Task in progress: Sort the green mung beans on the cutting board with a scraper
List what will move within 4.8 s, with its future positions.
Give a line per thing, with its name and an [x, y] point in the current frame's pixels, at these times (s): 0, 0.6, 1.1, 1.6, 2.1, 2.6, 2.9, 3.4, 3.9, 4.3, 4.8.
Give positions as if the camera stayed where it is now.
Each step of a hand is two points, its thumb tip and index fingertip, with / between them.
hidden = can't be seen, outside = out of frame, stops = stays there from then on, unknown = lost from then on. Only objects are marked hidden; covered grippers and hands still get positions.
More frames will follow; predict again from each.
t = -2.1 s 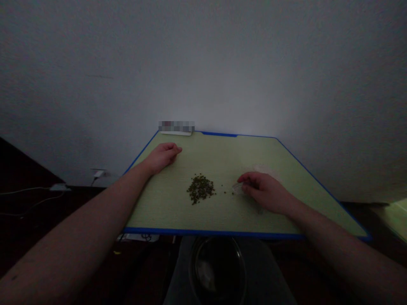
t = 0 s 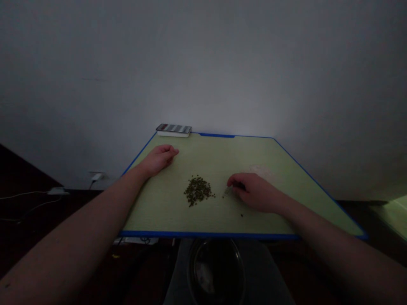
clear plastic scraper: [237, 194] [231, 195] [245, 179] [225, 188] [233, 199] [230, 206] [223, 204] [241, 207] [228, 216] [221, 226] [242, 215]
right hand: [238, 189]/[230, 188] [231, 184]/[225, 183] [242, 168]/[238, 166] [219, 183]/[212, 183] [233, 194]/[225, 194] [231, 197]/[223, 196] [220, 198]/[212, 199] [231, 199]/[223, 200] [223, 205]/[217, 206] [215, 219]/[205, 221] [235, 206]/[227, 207]

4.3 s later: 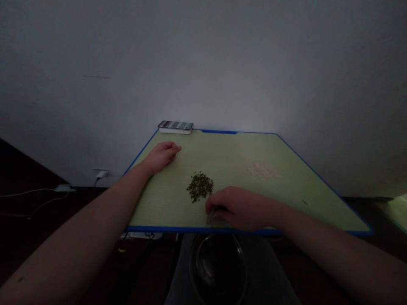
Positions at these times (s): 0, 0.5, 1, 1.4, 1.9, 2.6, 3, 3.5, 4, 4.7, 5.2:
clear plastic scraper: [224, 221] [245, 211] [234, 205] [228, 199] [228, 195] [224, 200] [234, 199] [231, 191] [242, 174] [231, 190] [231, 197]
right hand: [218, 215]/[208, 217] [238, 202]/[229, 203] [232, 196]/[225, 195] [225, 191]/[219, 189] [226, 185]/[222, 184] [221, 190]/[216, 189] [233, 187]/[228, 185] [229, 181]/[226, 180] [239, 166]/[236, 165] [230, 184]/[224, 183] [231, 190]/[224, 188]

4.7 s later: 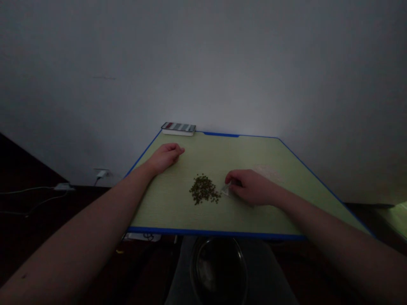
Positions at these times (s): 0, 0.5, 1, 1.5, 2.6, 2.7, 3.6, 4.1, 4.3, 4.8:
clear plastic scraper: [233, 193] [234, 200] [246, 198] [234, 194] [235, 197] [236, 200] [254, 203] [243, 204] [249, 200] [251, 181]
right hand: [233, 187]/[227, 186] [234, 193]/[227, 191] [244, 187]/[240, 187] [233, 188]/[226, 187] [234, 193]/[228, 192] [234, 194]/[228, 193] [250, 190]/[245, 190] [243, 191]/[235, 189] [246, 187]/[241, 186] [249, 172]/[243, 171]

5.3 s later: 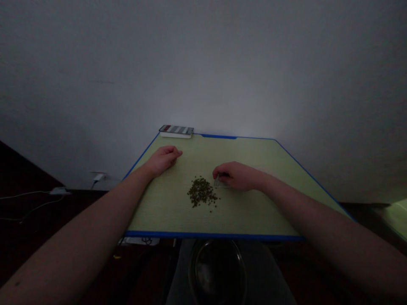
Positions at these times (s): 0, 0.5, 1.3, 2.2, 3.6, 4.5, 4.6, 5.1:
clear plastic scraper: [225, 185] [234, 197] [236, 193] [229, 194] [239, 184] [228, 194] [228, 194] [226, 202]
right hand: [221, 179]/[214, 180] [231, 191]/[224, 190] [235, 186]/[229, 184] [228, 185]/[222, 184] [237, 174]/[233, 172] [224, 189]/[219, 189] [224, 189]/[218, 188] [222, 196]/[215, 196]

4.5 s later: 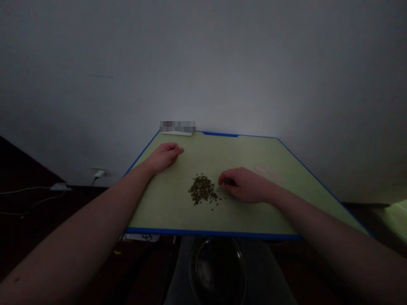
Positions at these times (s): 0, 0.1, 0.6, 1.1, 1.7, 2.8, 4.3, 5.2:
clear plastic scraper: [230, 192] [229, 192] [228, 200] [227, 202] [226, 201] [220, 202] [232, 210] [216, 214]
right hand: [226, 187]/[220, 187] [225, 187]/[219, 186] [224, 194]/[217, 194] [224, 195]/[217, 195] [223, 193]/[216, 194] [218, 194]/[212, 195] [228, 201]/[221, 202] [211, 205]/[201, 208]

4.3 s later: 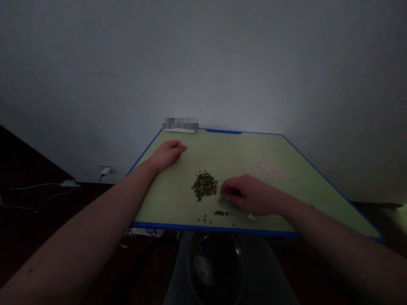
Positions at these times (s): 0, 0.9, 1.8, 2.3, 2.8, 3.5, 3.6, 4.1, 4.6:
clear plastic scraper: [235, 207] [219, 210] [228, 227] [241, 206] [238, 194] [230, 188] [231, 190] [232, 204] [229, 195]
right hand: [231, 198]/[224, 198] [214, 202]/[204, 204] [225, 219]/[212, 220] [241, 201]/[233, 190] [240, 189]/[230, 181] [235, 184]/[221, 179] [237, 187]/[222, 182] [236, 198]/[223, 189] [232, 190]/[223, 181]

